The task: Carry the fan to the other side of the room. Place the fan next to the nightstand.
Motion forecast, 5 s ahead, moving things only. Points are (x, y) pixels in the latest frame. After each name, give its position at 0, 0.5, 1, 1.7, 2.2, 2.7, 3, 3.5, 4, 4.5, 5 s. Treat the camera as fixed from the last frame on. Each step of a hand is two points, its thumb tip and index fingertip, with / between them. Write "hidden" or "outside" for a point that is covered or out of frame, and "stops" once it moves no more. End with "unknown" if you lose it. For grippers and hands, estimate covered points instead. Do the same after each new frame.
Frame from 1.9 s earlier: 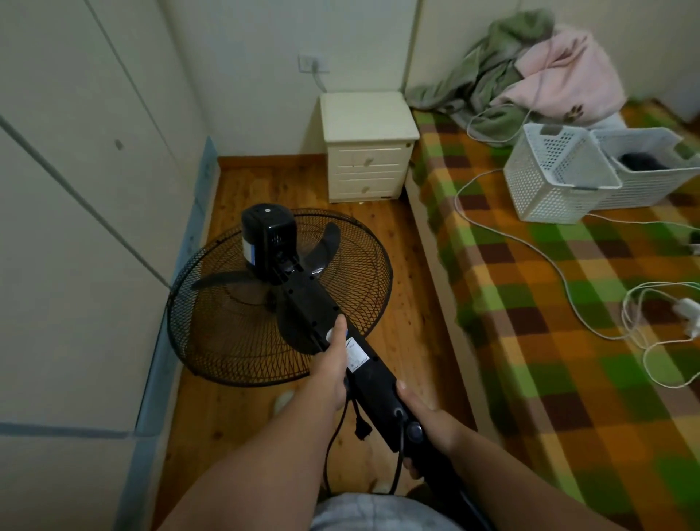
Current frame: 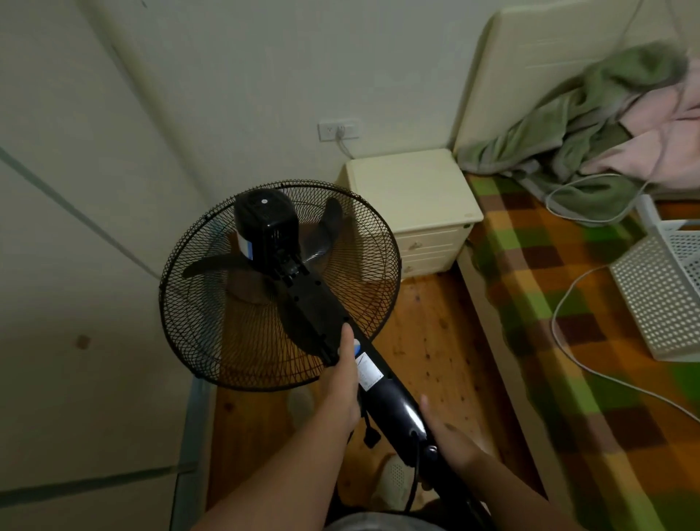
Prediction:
black pedestal fan: (317, 309) (283, 246) (267, 187) (286, 184) (277, 157) (282, 156) (284, 159) (280, 167) (265, 176) (267, 191) (251, 189)
left hand: (347, 322)/(350, 363) (308, 260)/(310, 288) (287, 195)/(286, 217) (319, 188)/(304, 204) (289, 157)/(287, 173) (280, 153)/(272, 154) (289, 156)/(276, 153) (306, 154)/(286, 167) (289, 167)/(271, 165) (284, 183)/(273, 176) (276, 191)/(267, 188)

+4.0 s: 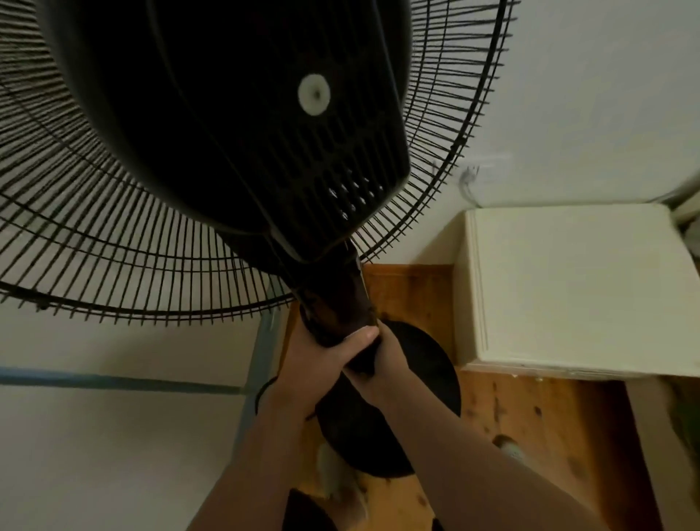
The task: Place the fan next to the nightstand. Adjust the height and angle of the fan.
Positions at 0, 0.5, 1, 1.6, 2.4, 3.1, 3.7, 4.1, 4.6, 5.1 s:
black pedestal fan: (334, 290) (337, 290) (315, 274) (326, 282) (315, 279) (315, 279) (306, 262) (319, 264) stops
left hand: (375, 331)/(344, 296) (364, 314)/(348, 289) (350, 306)/(338, 290) (337, 325)/(327, 324) (399, 338)/(388, 317) (338, 339)/(340, 329) (311, 314)/(313, 294) (327, 303)/(316, 284) (326, 300)/(315, 279) (349, 317)/(337, 294)
right hand: (370, 323)/(352, 327) (362, 304)/(348, 309) (354, 302)/(349, 308) (357, 344)/(357, 343) (402, 375)/(397, 334) (393, 349)/(390, 336) (281, 281)/(290, 265) (291, 287)/(311, 270) (293, 287)/(326, 262) (288, 290)/(309, 281)

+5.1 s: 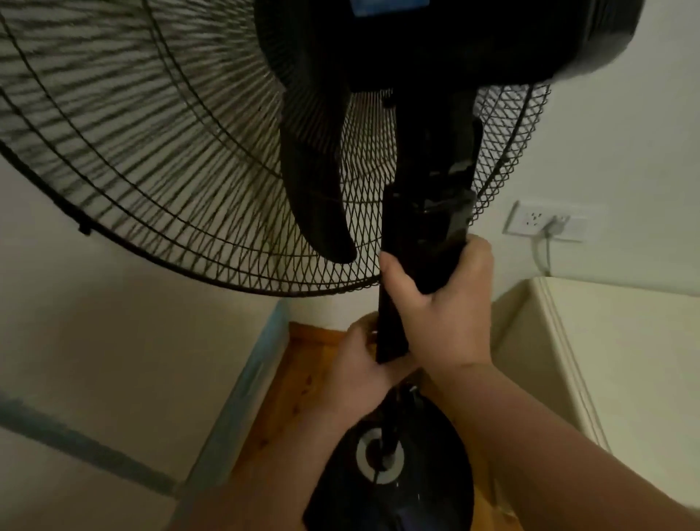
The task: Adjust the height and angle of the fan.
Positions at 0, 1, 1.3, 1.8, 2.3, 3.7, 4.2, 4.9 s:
black pedestal fan: (424, 246) (418, 243) (420, 246) (417, 246) (412, 245) (413, 242) (418, 263) (420, 265)
left hand: (427, 356)/(405, 322) (406, 312)/(427, 321) (409, 317)/(421, 332) (403, 319)/(427, 321) (416, 328)/(423, 316) (410, 334)/(422, 326) (438, 372)/(417, 313) (412, 344)/(410, 329)
right hand: (378, 258)/(425, 241) (366, 319)/(443, 267) (367, 318)/(428, 292) (371, 321)/(424, 298) (370, 335)/(417, 289) (377, 334)/(409, 278) (377, 345)/(396, 304) (379, 344)/(410, 315)

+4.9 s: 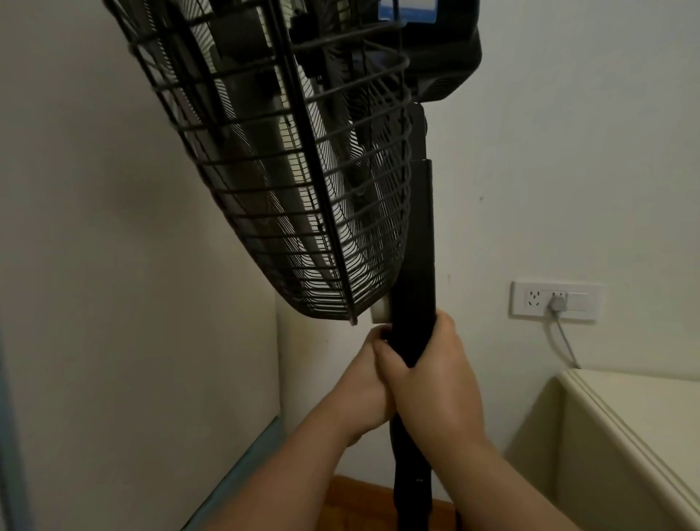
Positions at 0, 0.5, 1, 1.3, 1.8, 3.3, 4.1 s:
black pedestal fan: (413, 252) (413, 253) (407, 254) (410, 254) (410, 254) (409, 263) (419, 266)
left hand: (418, 357)/(413, 335) (413, 381)/(403, 332) (445, 358)/(418, 323) (442, 361)/(411, 329) (439, 396)/(410, 337) (457, 331)/(438, 335) (469, 325)/(436, 321)
right hand: (378, 335)/(410, 307) (382, 341)/(409, 315) (389, 350)/(403, 316) (395, 349)/(400, 324) (399, 353)/(398, 335) (417, 373)/(409, 354) (427, 369)/(406, 370)

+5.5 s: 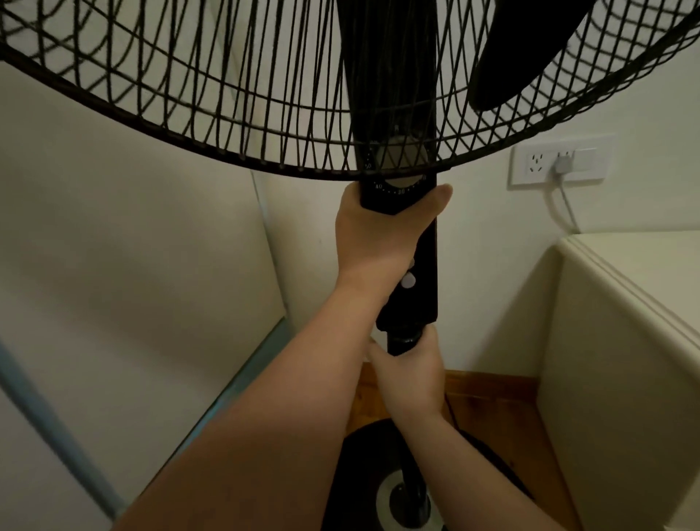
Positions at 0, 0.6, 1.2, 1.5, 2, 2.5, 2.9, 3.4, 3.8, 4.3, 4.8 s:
black pedestal fan: (394, 115) (394, 122) (396, 123) (395, 123) (394, 121) (394, 120) (395, 121) (396, 125) stops
right hand: (357, 332)/(392, 322) (381, 350)/(392, 341) (379, 358)/(394, 353) (381, 364)/(388, 358) (378, 354)/(392, 342) (380, 365)/(387, 349) (378, 338)/(393, 331) (379, 364)/(381, 352) (376, 327)/(394, 322) (380, 353)/(386, 339) (385, 365)/(383, 355)

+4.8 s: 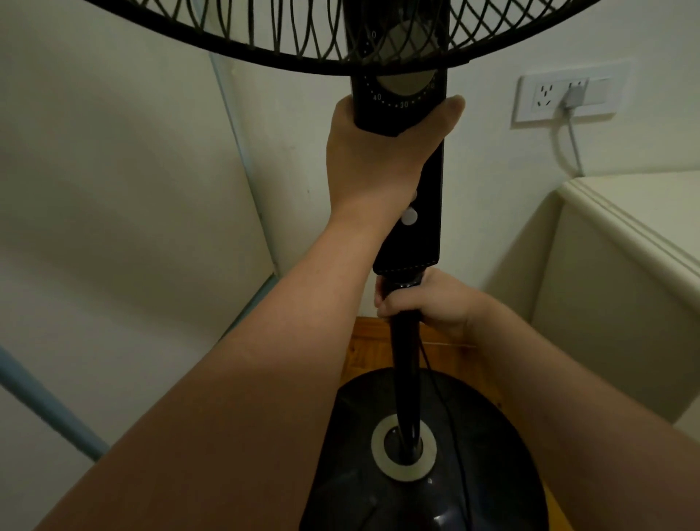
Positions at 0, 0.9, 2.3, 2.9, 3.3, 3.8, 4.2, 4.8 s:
black pedestal fan: (399, 31) (400, 30) (397, 19) (390, 19) (381, 11) (391, 34) (396, 37) (390, 30)
left hand: (454, 100)/(394, 100) (455, 101)/(398, 102) (454, 96)/(395, 99) (455, 94)/(394, 98) (460, 107)/(420, 119) (428, 238)/(394, 225) (416, 227)/(403, 216) (414, 218)/(396, 210)
right hand: (382, 313)/(380, 303) (371, 295)/(390, 282) (373, 329)/(379, 304) (413, 306)/(427, 251) (421, 281)/(425, 241) (432, 257)/(415, 231) (415, 223)/(405, 242) (423, 221)/(400, 213)

